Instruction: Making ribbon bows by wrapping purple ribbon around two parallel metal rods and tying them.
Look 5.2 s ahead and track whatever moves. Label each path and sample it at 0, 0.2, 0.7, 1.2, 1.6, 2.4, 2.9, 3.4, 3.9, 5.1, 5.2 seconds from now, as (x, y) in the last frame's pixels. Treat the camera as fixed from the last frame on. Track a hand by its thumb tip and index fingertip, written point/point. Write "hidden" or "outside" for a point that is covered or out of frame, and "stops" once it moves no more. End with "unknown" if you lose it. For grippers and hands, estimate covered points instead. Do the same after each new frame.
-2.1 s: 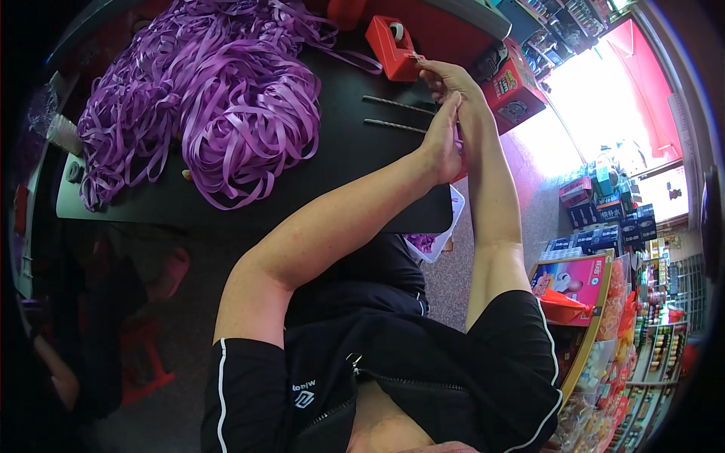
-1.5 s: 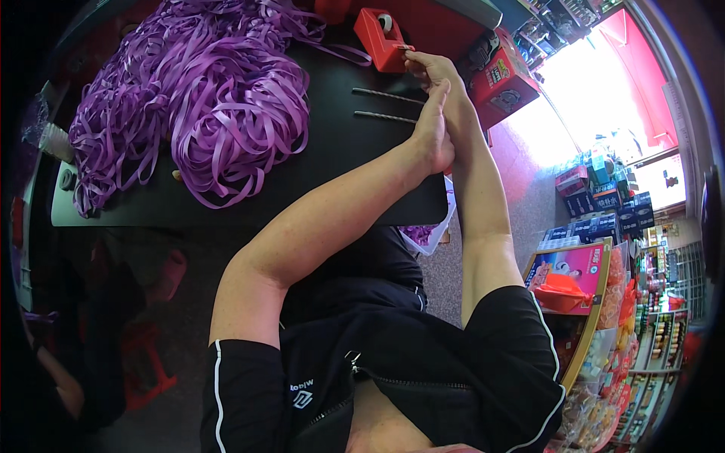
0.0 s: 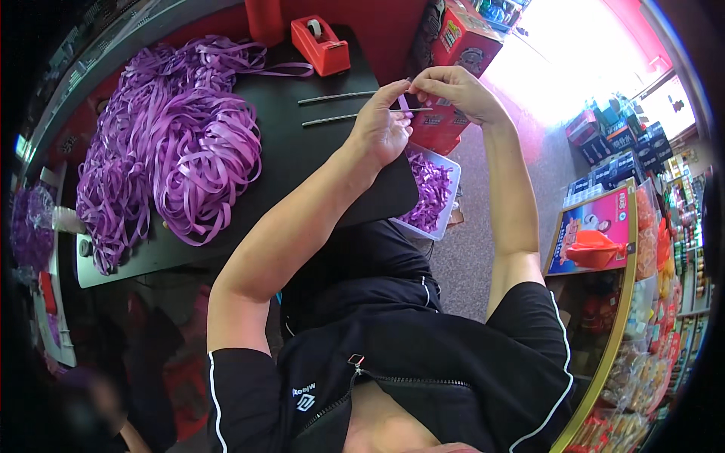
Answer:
left hand: (402, 81)/(405, 82) (403, 86)/(401, 86) (405, 88)/(402, 89) (388, 83)/(394, 84) (386, 80)/(393, 79) (386, 78)/(397, 77) (388, 78)/(399, 79) (379, 79)/(395, 80) unknown
right hand: (420, 83)/(414, 93) (414, 89)/(405, 98) (429, 77)/(414, 87) (421, 79)/(414, 80) (404, 97)/(408, 103) (398, 105)/(415, 102) (424, 88)/(419, 105) (407, 107)/(387, 102) (410, 99)/(400, 100) (418, 102)/(413, 105) (415, 103)/(410, 106)

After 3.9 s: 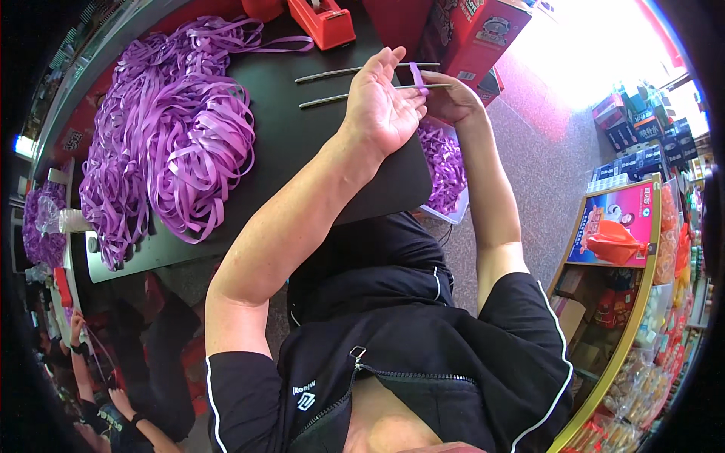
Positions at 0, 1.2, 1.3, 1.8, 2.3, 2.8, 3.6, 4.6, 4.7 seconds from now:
right hand: (426, 72)/(414, 73) (435, 76)/(430, 79) (432, 77)/(426, 80) (410, 79)/(401, 75) (447, 64)/(452, 67) (418, 73)/(430, 74) (426, 73)/(436, 81) (435, 45)/(440, 52) (421, 49)/(419, 52)

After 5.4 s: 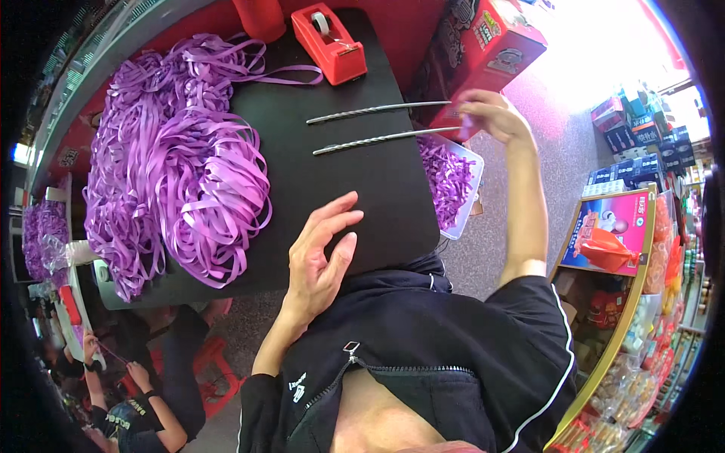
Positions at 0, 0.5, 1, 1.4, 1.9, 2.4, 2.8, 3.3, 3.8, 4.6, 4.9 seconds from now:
purple ribbon: hidden hidden hidden hidden hidden hidden (341, 326) (418, 302) (497, 134) (473, 128) (429, 109)
left hand: (351, 237)/(359, 216) (340, 274)/(352, 250) (264, 285)/(257, 280) (276, 296)/(260, 289) (273, 300)/(259, 291) (262, 318)/(237, 308) (217, 336)/(201, 322) (205, 235)/(208, 219) (262, 198)/(275, 181) (431, 69)/(434, 59) (422, 86)/(421, 79)
right hand: (467, 106)/(458, 100) (475, 147)/(477, 142) (334, 48)/(322, 42) (204, 148)/(201, 141) (202, 152)/(203, 142) (198, 225)/(191, 219) (366, 333)/(361, 330) (566, 306)/(547, 317) (502, 126)/(497, 110) (474, 103)/(472, 98) (436, 109)/(433, 105)

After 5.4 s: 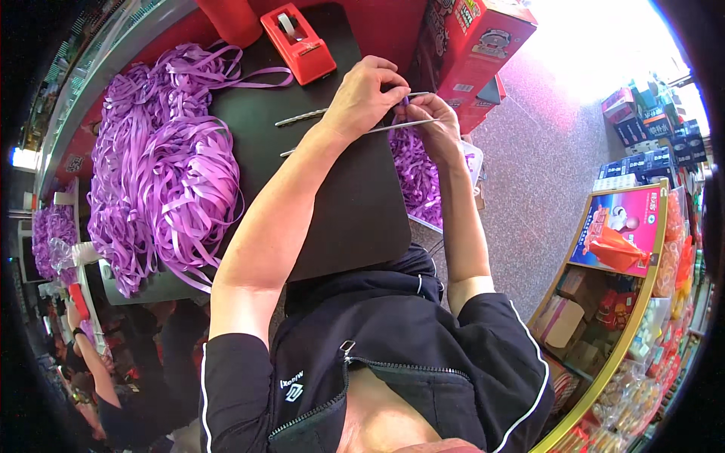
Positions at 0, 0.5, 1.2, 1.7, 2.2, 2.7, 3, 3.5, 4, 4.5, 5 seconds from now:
purple ribbon: (404, 104) (401, 115) (398, 123) (389, 142) (382, 141) (389, 137) (389, 144) (402, 166) (414, 197) (441, 188) (403, 59)
left hand: (407, 90)/(403, 83) (403, 94)/(395, 86) (403, 94)/(395, 87) (401, 94)/(394, 85) (401, 92)/(392, 85) (401, 94)/(393, 87) (398, 91)/(391, 85) (391, 88)/(382, 81) (396, 86)/(387, 84) (399, 88)/(390, 85) (390, 104)/(395, 93)
right hand: (410, 107)/(410, 102) (420, 100)/(415, 94) (400, 139)/(401, 133) (384, 174)/(385, 168) (388, 156)/(389, 158) (389, 169)/(392, 166) (391, 192)/(389, 186) (413, 240)/(412, 232) (424, 297)/(423, 288) (483, 331)/(468, 290) outside

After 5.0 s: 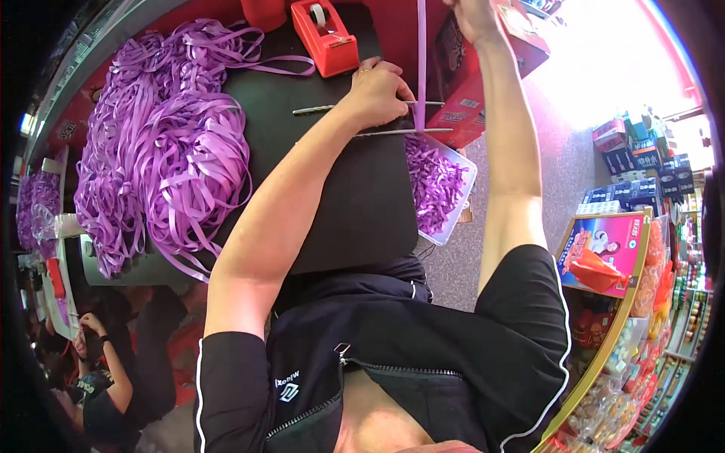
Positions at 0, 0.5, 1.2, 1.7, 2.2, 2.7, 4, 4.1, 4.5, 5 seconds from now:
purple ribbon: (421, 68) (411, 121) (417, 161) (427, 160) (420, 93) (414, 114) stops
left hand: (402, 110)/(408, 99) (396, 110)/(401, 100) (400, 103)/(407, 96) (401, 105)/(410, 97) (400, 105)/(407, 96) (400, 107)/(402, 97) (419, 116)/(428, 120) (422, 99)/(445, 116) (386, 83)/(399, 92) (394, 81)/(418, 89)
right hand: outside (399, 65)/(381, 74) (440, 227)/(420, 221) (479, 229)/(438, 217) (471, 39)/(426, 44) (425, 68)/(405, 85) (452, 115)/(423, 132) (452, 114)/(422, 134) (445, 117)/(437, 112) (341, 12)/(347, 23)

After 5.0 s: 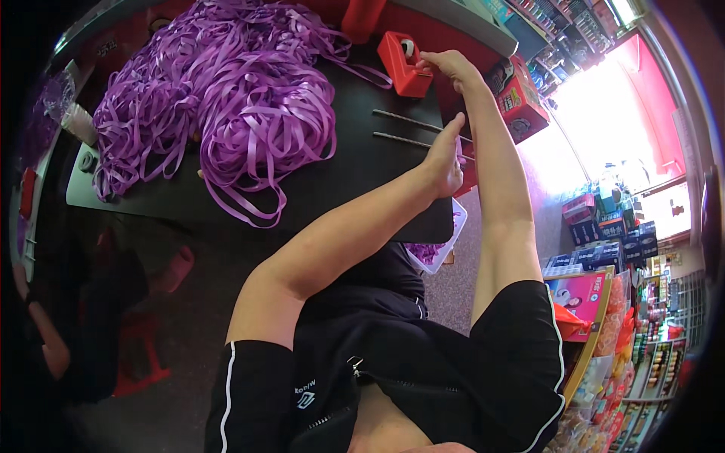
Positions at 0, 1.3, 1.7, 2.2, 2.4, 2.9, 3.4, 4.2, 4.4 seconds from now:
small piece of clear tape: hidden (428, 76) (427, 75) (426, 74) (427, 72) (471, 110) (472, 135) hidden hidden
left hand: (461, 114)/(460, 130) (465, 108)/(475, 121) (455, 111)/(477, 120) (451, 109)/(474, 120) (449, 107)/(474, 119) (459, 119)/(467, 128) (470, 135)/(464, 132) (477, 136)/(459, 138) (478, 138)/(464, 137)
right hand: (423, 55)/(422, 64) (432, 80)/(431, 85) (430, 80)/(427, 90) (429, 77)/(426, 86) (428, 78)/(425, 86) (488, 109)/(476, 113) (480, 132)/(467, 140) (492, 134)/(472, 147) (492, 136)/(472, 144)

